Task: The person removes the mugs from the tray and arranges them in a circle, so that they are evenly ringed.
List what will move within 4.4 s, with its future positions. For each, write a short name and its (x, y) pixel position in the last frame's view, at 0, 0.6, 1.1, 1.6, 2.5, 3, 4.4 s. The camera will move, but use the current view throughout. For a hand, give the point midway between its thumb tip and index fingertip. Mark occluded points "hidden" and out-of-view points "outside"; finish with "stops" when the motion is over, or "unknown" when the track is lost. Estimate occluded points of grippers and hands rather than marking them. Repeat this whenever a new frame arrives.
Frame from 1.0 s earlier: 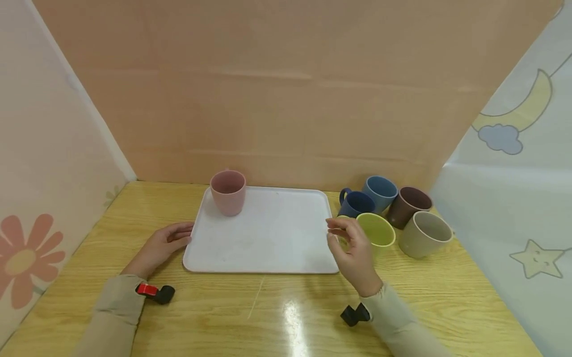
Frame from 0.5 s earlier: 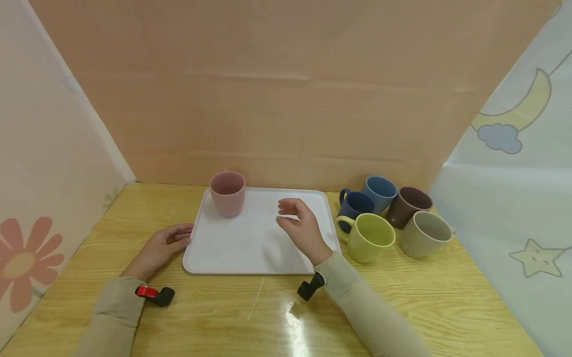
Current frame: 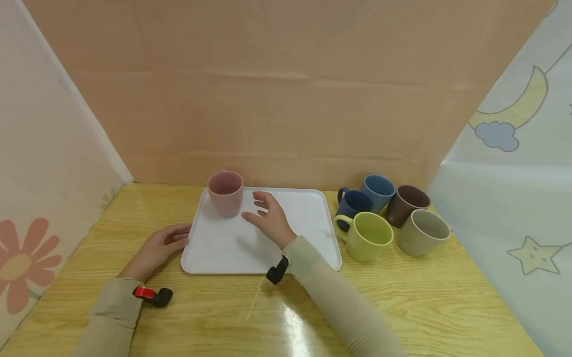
pink mug: (226, 193) (226, 192) (226, 193) (228, 196) (249, 207) (272, 216) (386, 259)
right hand: (250, 204) (235, 196) (231, 193) (232, 196) (254, 209) (279, 220) (402, 268)

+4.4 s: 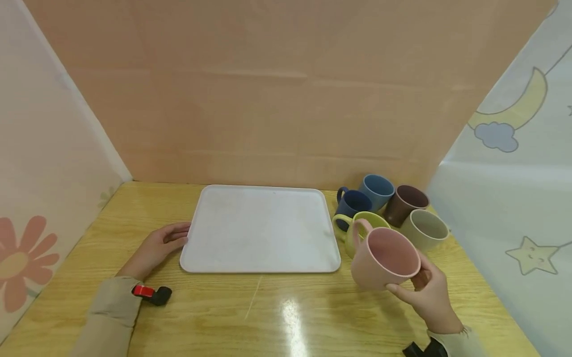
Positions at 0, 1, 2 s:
pink mug: (384, 259) (417, 257) (407, 253)
right hand: (400, 268) (431, 263) (420, 256)

